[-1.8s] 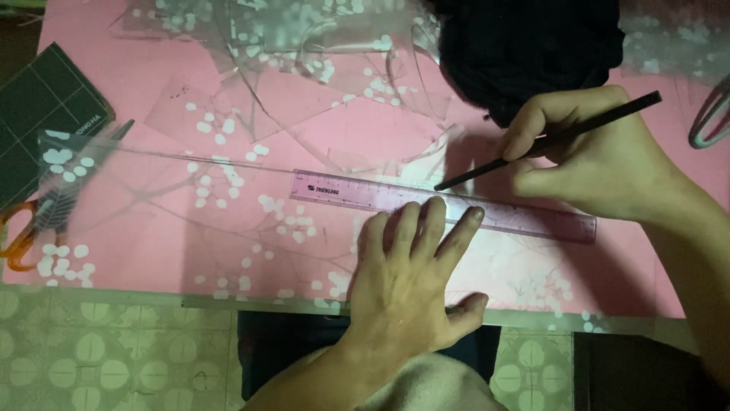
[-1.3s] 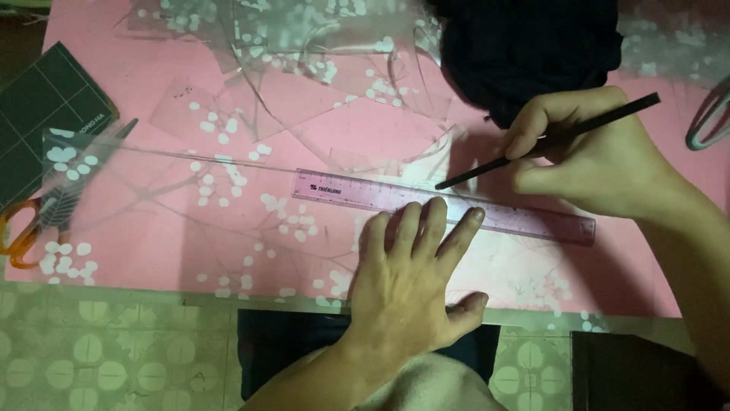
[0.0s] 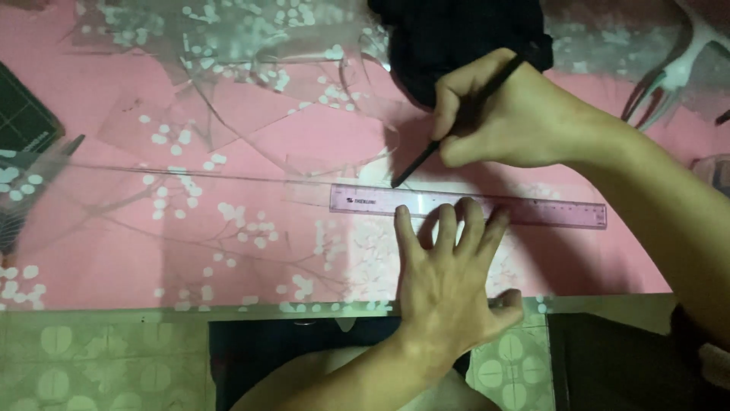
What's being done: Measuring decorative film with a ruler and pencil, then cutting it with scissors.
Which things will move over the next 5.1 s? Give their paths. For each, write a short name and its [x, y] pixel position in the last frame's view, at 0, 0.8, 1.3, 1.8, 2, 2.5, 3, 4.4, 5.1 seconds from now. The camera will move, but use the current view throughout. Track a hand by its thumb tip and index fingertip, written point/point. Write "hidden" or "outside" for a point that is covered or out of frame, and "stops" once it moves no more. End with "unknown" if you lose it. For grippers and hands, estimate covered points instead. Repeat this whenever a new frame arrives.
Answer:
left hand: [515, 294]/[500, 207] [526, 290]/[510, 205] [529, 290]/[511, 203] [530, 294]/[506, 208] [528, 292]/[507, 206] [530, 293]/[506, 205] [528, 293]/[508, 205] [528, 294]/[507, 208] [531, 299]/[504, 210]

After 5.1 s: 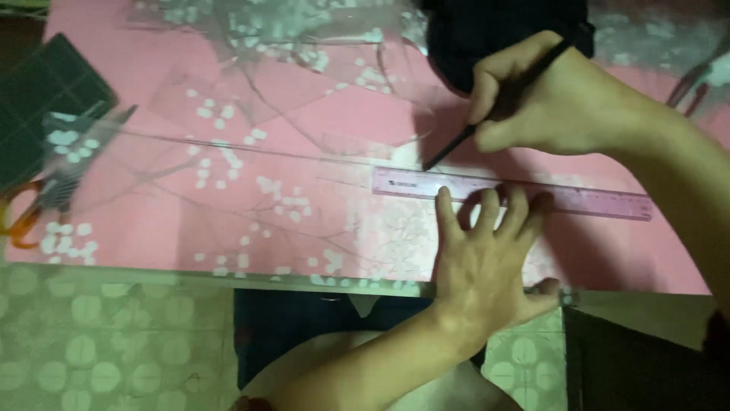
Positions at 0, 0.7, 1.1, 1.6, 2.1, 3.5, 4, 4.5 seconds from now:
pink transparent ruler: [512, 193] [509, 192] [509, 192] [505, 191] [472, 224] [185, 298] [305, 78] [295, 91]
black pencil: [505, 98] [506, 98] [549, 105] [679, 150] [690, 148] [698, 164] stops
frosted leaf-patterned film strip: [359, 226] [359, 226] [359, 226] [359, 226] [359, 226] [450, 239] [481, 300] [423, 257]
left hand: [560, 288]/[537, 198] [559, 282]/[542, 192] [555, 279]/[540, 193] [554, 281]/[536, 198] [522, 302]/[505, 223] [165, 337]/[246, 336] [258, 94]/[269, 99] [377, 186]/[376, 150]
right hand: [478, 139]/[479, 131] [474, 139]/[478, 127] [506, 147]/[514, 140] [624, 182]/[634, 177] [689, 157]/[678, 153] outside [724, 402]/[720, 403] [552, 399]/[564, 392]

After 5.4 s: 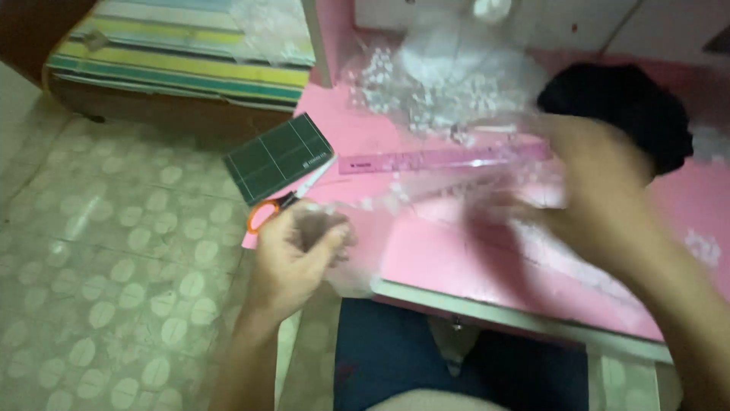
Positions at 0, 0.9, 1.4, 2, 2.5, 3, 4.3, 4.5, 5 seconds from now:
frosted leaf-patterned film strip: [456, 211] [452, 153] [396, 165] [389, 164] [384, 168] [376, 184] [377, 212] stops
orange-handled scissors: [289, 200] [289, 200] [289, 200] [293, 206] [269, 237] outside outside outside outside
left hand: [341, 226]/[337, 219] [235, 214]/[236, 200] [358, 271]/[310, 231] [283, 226]/[272, 205] [263, 267]/[254, 269] outside outside stops
right hand: [512, 213]/[527, 123] outside/[722, 15] [475, 67]/outside [399, 319]/[389, 318] [392, 322]/[391, 342] [396, 327]/[397, 347] [409, 344]/[407, 363] stops

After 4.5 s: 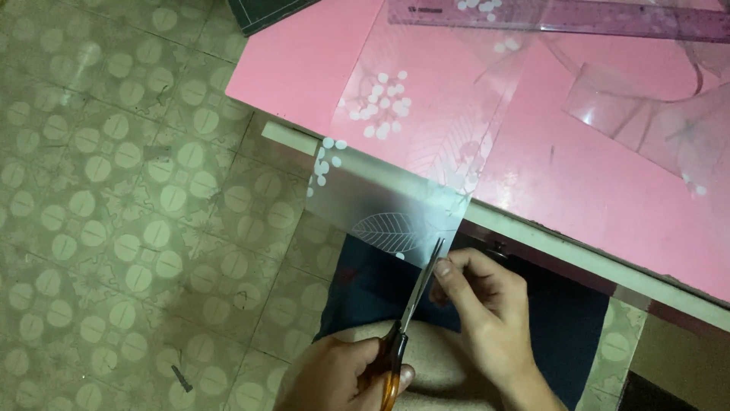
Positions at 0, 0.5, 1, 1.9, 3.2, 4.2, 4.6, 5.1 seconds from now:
frosted leaf-patterned film strip: [430, 86] [430, 87] [430, 88] [433, 100] [444, 120] [453, 134] [448, 143] [449, 144]
orange-handled scissors: [399, 335] [399, 339] [401, 336] [414, 317] [424, 337] [431, 331] stops
left hand: [414, 372]/[395, 383] [414, 369]/[394, 377] [414, 366]/[390, 372] [412, 355]/[384, 379] [428, 362]/[404, 376] [437, 364]/[440, 354] [436, 359]/[436, 341] [440, 357]/[430, 341]
right hand: [441, 266]/[432, 283] [439, 264]/[432, 285] [440, 270]/[435, 293] [438, 295]/[433, 318] [468, 277]/[452, 270] [450, 304]/[450, 336] [442, 323]/[442, 354] [484, 253]/[464, 268]

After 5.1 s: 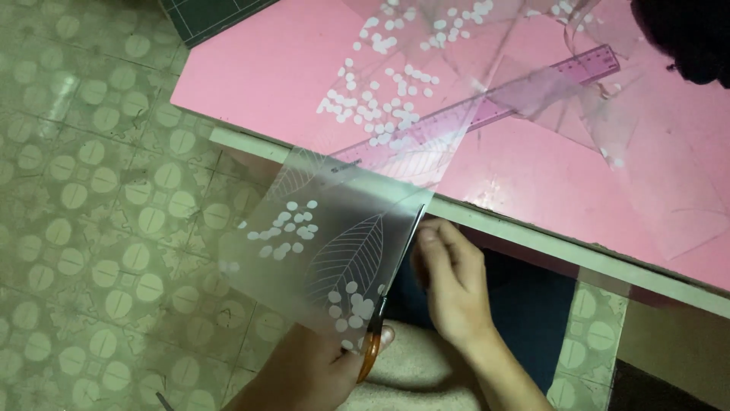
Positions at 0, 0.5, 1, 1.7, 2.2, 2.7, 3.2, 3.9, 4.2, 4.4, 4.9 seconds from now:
frosted leaf-patterned film strip: [383, 132] [379, 131] [377, 141] [399, 148] [402, 145] [411, 148] stops
orange-handled scissors: [379, 308] [371, 316] [371, 323] [370, 370] [352, 359] [339, 405] [375, 369] [376, 336] [382, 325] [381, 323] outside
left hand: [387, 335]/[380, 323] [373, 350]/[362, 337] [375, 354]/[366, 332] [362, 364]/[373, 358] [354, 381]/[336, 386] outside [374, 410]/outside [380, 373]/[341, 391] [386, 355]/[345, 374] [370, 354]/[344, 373] outside
right hand: [425, 233]/[409, 249] [413, 229]/[402, 245] [412, 241]/[401, 259] [421, 276]/[414, 294] [420, 276]/[422, 285] [384, 330]/[385, 328] [424, 282]/[417, 264] [422, 288]/[414, 300] [422, 287]/[410, 298] [415, 296]/[412, 312] [349, 360]/[353, 342]

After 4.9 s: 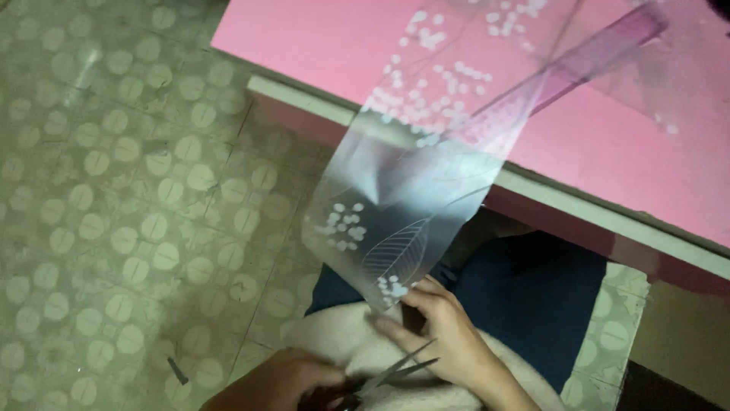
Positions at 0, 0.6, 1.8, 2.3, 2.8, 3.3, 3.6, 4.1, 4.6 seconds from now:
frosted leaf-patterned film strip: [451, 108] [403, 207] [398, 221] [404, 219] [408, 221] stops
orange-handled scissors: [360, 393] outside outside outside outside outside outside [364, 396] [369, 390]
left hand: [354, 410]/[311, 407] outside outside outside outside outside outside outside outside
right hand: [375, 321]/[378, 305] [369, 376]/[366, 376] [382, 398]/[416, 364] [381, 388]/[413, 356] [381, 383]/[414, 359] [381, 382]/[416, 360] [383, 381]/[416, 358] [381, 380]/[414, 360] [381, 375]/[414, 358]

